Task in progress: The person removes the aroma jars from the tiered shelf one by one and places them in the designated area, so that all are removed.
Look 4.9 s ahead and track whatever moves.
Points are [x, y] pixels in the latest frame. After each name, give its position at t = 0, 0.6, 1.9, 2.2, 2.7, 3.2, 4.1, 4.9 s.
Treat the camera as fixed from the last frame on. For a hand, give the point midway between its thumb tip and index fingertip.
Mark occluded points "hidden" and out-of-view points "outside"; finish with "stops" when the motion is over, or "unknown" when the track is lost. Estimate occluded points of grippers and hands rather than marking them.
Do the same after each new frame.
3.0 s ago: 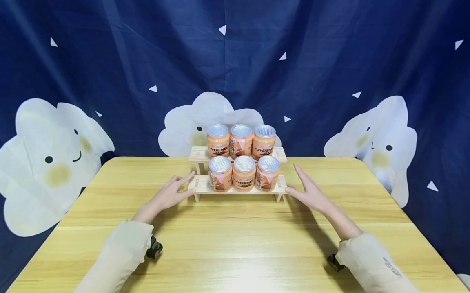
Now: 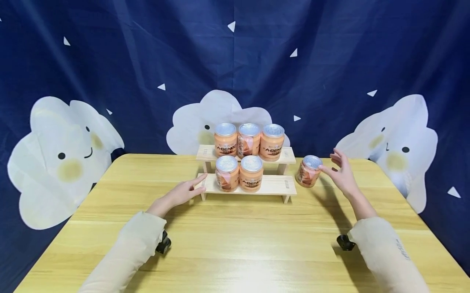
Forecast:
orange aroma jar with silver lid: [251, 173] [251, 173] [256, 174] [270, 176] [301, 178] [328, 179] [333, 176] [331, 175]
right hand: [327, 157] [287, 169] [256, 169] [271, 171] [304, 173] [332, 175] [338, 171] [338, 155]

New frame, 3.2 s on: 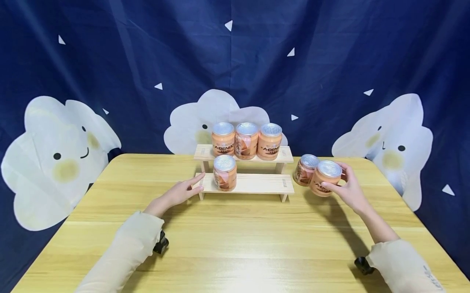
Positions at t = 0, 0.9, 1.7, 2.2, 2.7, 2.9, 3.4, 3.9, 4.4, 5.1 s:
orange aroma jar with silver lid: [225, 173] [225, 173] [225, 173] [225, 173] [225, 173] [225, 173] [225, 173] [246, 174] [282, 176] [342, 180]
right hand: [329, 173] [335, 169] [335, 154] [282, 167] [242, 169] [232, 169] [223, 167] [244, 169] [282, 171] [345, 175]

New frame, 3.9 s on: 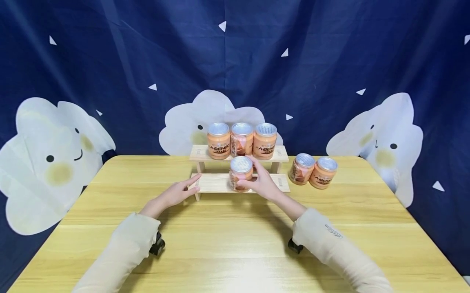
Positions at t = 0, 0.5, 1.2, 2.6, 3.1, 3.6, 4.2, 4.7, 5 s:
orange aroma jar with silver lid: [242, 174] [278, 175] [336, 178] [346, 175] stops
right hand: [240, 169] [278, 171] [339, 173] [350, 170] [358, 153] [309, 152] [278, 146] [268, 134] [271, 136]

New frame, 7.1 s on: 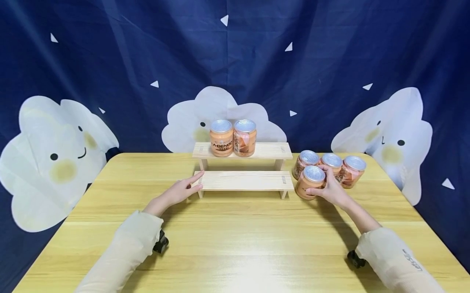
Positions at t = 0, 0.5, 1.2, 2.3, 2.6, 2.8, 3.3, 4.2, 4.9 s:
orange aroma jar with silver lid: [245, 138] [245, 138] [245, 138] [250, 140] [263, 144] [278, 146] [322, 153] [340, 183] [335, 187]
right hand: [314, 178] [317, 160] [269, 141] [251, 132] [264, 137] [280, 140] [327, 148] [342, 177] [337, 184]

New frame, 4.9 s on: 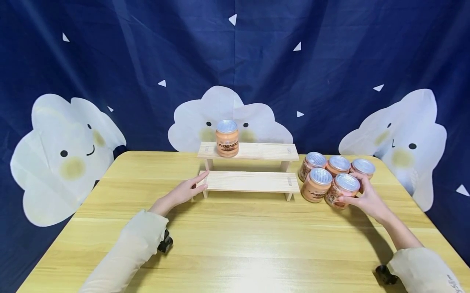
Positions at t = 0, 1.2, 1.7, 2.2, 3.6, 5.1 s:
orange aroma jar with silver lid: [227, 138] [227, 138] [227, 138] [228, 139] [302, 145] [372, 194]
right hand: [344, 187] [307, 153] [254, 145] [233, 131] [305, 140] [378, 190]

